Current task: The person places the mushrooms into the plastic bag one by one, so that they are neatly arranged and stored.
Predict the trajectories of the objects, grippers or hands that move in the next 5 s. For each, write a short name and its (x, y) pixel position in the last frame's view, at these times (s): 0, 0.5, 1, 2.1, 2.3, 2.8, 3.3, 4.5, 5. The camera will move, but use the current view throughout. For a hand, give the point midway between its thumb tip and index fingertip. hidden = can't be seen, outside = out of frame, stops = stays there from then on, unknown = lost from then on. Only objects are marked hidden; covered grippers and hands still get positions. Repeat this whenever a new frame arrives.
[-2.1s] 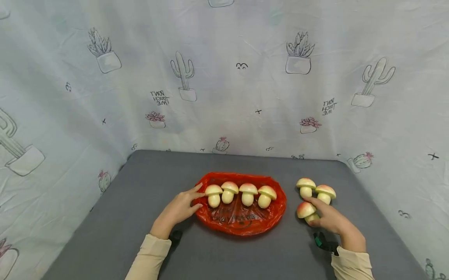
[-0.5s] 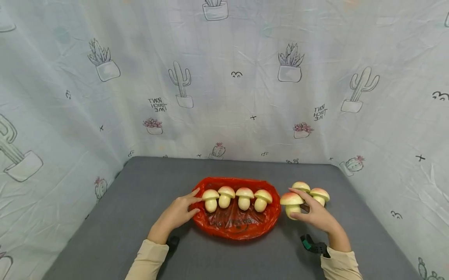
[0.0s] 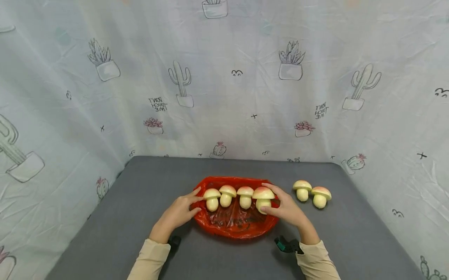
toy mushroom with pink and cream cap: (263, 198) (235, 204) (218, 211) (217, 215) stops
right hand: (261, 197) (231, 203) (212, 211) (212, 214) (213, 214) (217, 208) (264, 183) (321, 196) (322, 197)

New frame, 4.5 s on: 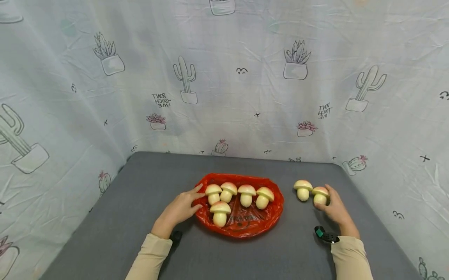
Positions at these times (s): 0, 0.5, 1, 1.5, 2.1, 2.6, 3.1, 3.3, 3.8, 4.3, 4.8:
toy mushroom with pink and cream cap: (321, 196) (321, 197) (304, 189) (263, 197) (243, 207) (241, 210) stops
right hand: (321, 196) (323, 197) (304, 189) (262, 198) (241, 209) (239, 211) (237, 213) stops

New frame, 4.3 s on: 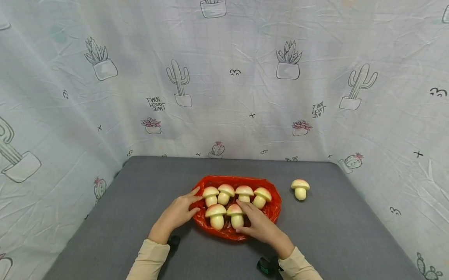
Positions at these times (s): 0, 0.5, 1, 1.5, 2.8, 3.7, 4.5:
right hand: (234, 217) (236, 216) (241, 210) (264, 195) (305, 189) (299, 190) (299, 190)

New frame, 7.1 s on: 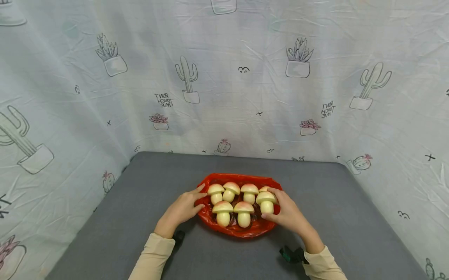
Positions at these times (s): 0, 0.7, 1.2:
toy mushroom with pink and cream cap: (267, 203) (262, 212) (262, 214)
right hand: (263, 203) (259, 214) (259, 215)

